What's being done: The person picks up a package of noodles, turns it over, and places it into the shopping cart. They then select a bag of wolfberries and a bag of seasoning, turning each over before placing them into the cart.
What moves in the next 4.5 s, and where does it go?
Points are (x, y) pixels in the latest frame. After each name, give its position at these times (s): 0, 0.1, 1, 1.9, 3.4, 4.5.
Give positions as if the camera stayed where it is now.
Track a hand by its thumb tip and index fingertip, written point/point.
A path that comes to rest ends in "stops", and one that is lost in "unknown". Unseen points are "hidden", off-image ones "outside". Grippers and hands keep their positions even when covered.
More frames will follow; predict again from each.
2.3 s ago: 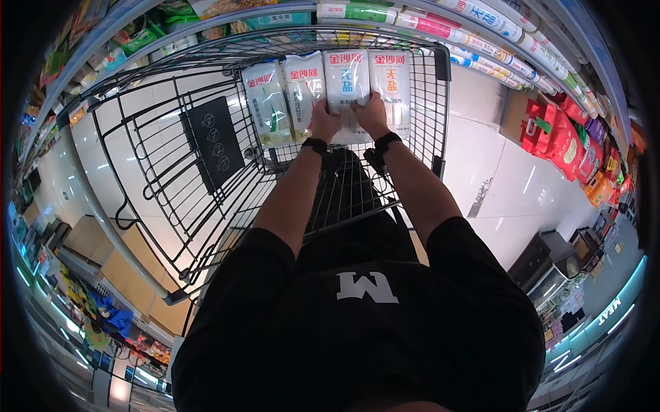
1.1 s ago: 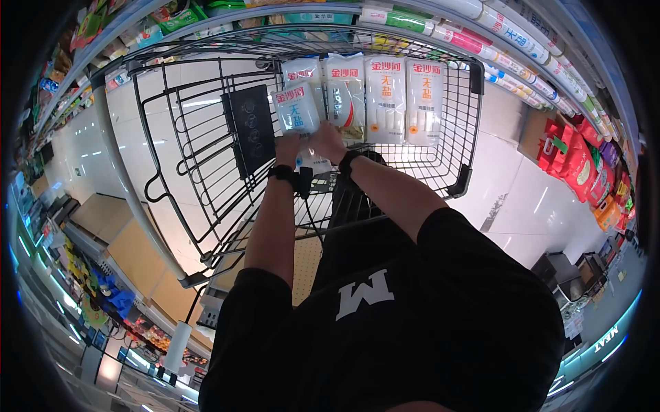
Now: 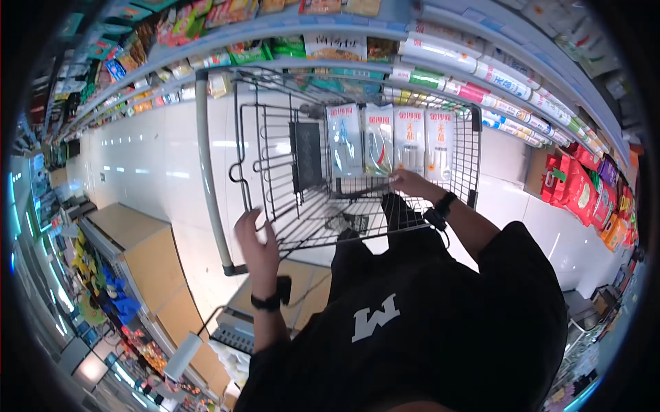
wire shopping cart: (345, 160) (345, 160) (347, 171) (337, 179) (222, 153) (201, 148)
left hand: (267, 224)/(259, 211) (235, 251)/(217, 240) (239, 270)/(232, 271) (225, 268)/(219, 266) (207, 216)/(210, 212) (227, 226)/(240, 209)
right hand: (391, 184)/(392, 180) (395, 199)/(395, 196) (400, 235)/(403, 232) (384, 249)/(389, 246) (318, 208)/(326, 205) (430, 192)/(431, 174)

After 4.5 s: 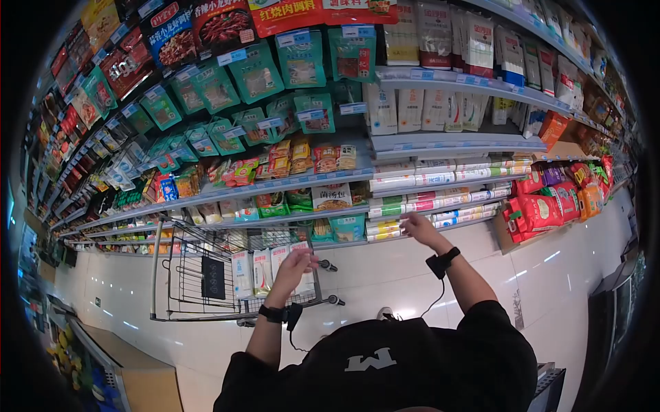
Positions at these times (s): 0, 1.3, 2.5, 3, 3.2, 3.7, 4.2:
teal bag of red wolfberries: (353, 54) (353, 59) (382, 164) (391, 174) (394, 175) (402, 167) (359, 182)
left hand: (306, 255)/(311, 251) (338, 50)/(338, 56) (374, 164)/(375, 162) (384, 186)/(382, 181) (387, 188)/(385, 181) (404, 203)/(401, 185) (340, 204)/(348, 202)
right hand: (404, 224)/(402, 219) (365, 53)/(374, 45) (404, 160)/(397, 158) (416, 177)/(409, 171) (420, 176)/(413, 169) (418, 178)/(410, 170) (385, 183)/(375, 187)

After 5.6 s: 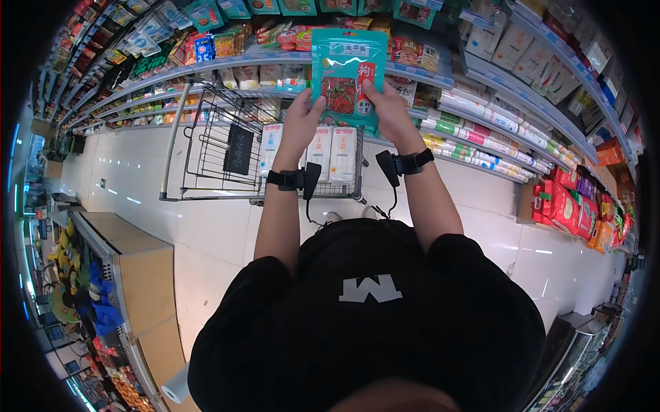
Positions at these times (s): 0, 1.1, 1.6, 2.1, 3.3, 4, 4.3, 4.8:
teal bag of red wolfberries: (348, 80) (293, 136) (293, 146) (278, 141) (271, 147) stops
left hand: (323, 98)/(325, 91) (286, 149)/(280, 150) (285, 155)/(280, 153) (271, 154)/(266, 152) (258, 164)/(257, 164) (330, 153)/(324, 143) (319, 121)/(315, 99) outside
right hand: (366, 80)/(359, 79) (295, 140)/(304, 135) (295, 151)/(304, 147) (279, 144)/(287, 139) (340, 144)/(341, 144) (452, 149)/(451, 148) (480, 113)/(478, 105) (498, 26)/(493, 15)

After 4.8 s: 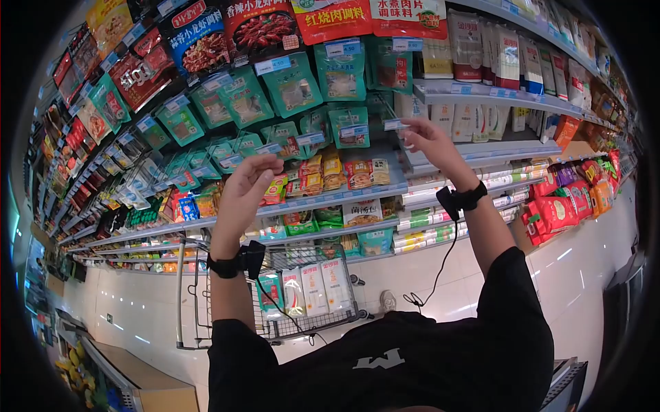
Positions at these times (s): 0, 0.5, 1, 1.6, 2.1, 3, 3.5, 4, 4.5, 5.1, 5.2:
teal seasoning bag with blue lettering: (341, 72) (341, 72) (341, 72) (341, 72) (341, 72) (341, 72) (341, 78) (346, 77) (345, 92) (340, 175) (338, 183)
left hand: (274, 174)/(276, 157) (328, 125)/(324, 116) (269, 208)/(268, 202) (98, 383)/(91, 373) (79, 150)/(80, 140) (320, 71)/(317, 68) (327, 72)/(318, 74) (331, 71)/(334, 74) (326, 90)/(332, 90) (316, 177)/(325, 179) (314, 185)/(323, 187)
right hand: (407, 135)/(402, 124) (373, 105)/(374, 94) (363, 129)/(361, 120) (295, 153)/(290, 143) (320, 48)/(317, 37) (366, 65)/(371, 58) (357, 75)/(367, 72) (359, 71)/(356, 74) (363, 86)/(358, 93) (360, 169)/(354, 173) (359, 175)/(353, 180)

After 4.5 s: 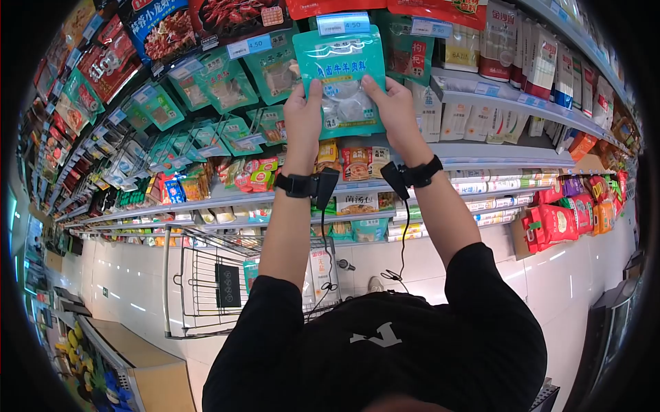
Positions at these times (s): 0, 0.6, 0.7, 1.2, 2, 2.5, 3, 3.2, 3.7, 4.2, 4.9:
teal seasoning bag with blue lettering: (342, 84) (328, 190) (325, 198) (318, 215) (311, 229) (314, 238) (327, 223) (330, 222) (336, 216) (366, 205) (340, 235)
left hand: (316, 82)/(326, 80) (298, 193)/(310, 193) (295, 203)/(307, 203) (284, 221)/(299, 218) (274, 232)/(290, 225) (279, 240)/(295, 236) (291, 234)/(304, 225) (301, 235)/(312, 225) (309, 232)/(318, 219) (339, 232)/(330, 216) (306, 250)/(324, 255)
right hand: (367, 80)/(360, 85) (352, 188)/(345, 189) (350, 195)/(343, 196) (342, 212)/(336, 213) (334, 224)/(327, 224) (336, 234)/(330, 233) (354, 218)/(345, 217) (356, 215)/(348, 214) (368, 207)/(360, 203) (383, 205)/(373, 197) (366, 227)/(354, 226)

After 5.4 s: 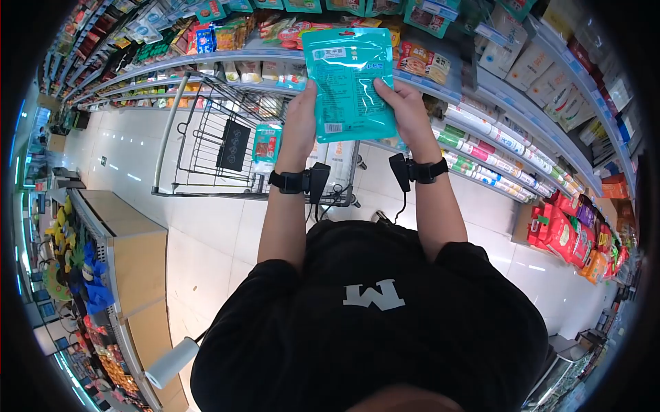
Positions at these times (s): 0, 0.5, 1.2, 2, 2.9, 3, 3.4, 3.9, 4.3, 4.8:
wire shopping cart: (257, 144) (257, 144) (257, 144) (257, 144) (257, 144) (257, 144) (257, 144) (257, 144) (249, 131) (258, 139)
teal seasoning bag with blue lettering: (351, 85) (305, 78) (326, 68) (296, 115) (287, 144) (289, 146) (287, 146) (285, 146) stops
left hand: (308, 81)/(333, 86) (276, 73)/(292, 73) (312, 73)/(319, 75) (283, 118)/(284, 117) (280, 146)/(275, 145) (281, 147)/(275, 145) (279, 148)/(273, 146) (276, 150)/(271, 149) (274, 169)/(271, 169) (299, 182)/(296, 184)
right hand: (377, 82)/(368, 84) (326, 77)/(322, 79) (321, 75)/(329, 72) (306, 116)/(307, 117) (292, 148)/(296, 154) (294, 150)/(298, 156) (294, 152)/(299, 159) (294, 152)/(301, 157) (342, 134)/(349, 124) (348, 170)/(353, 160)

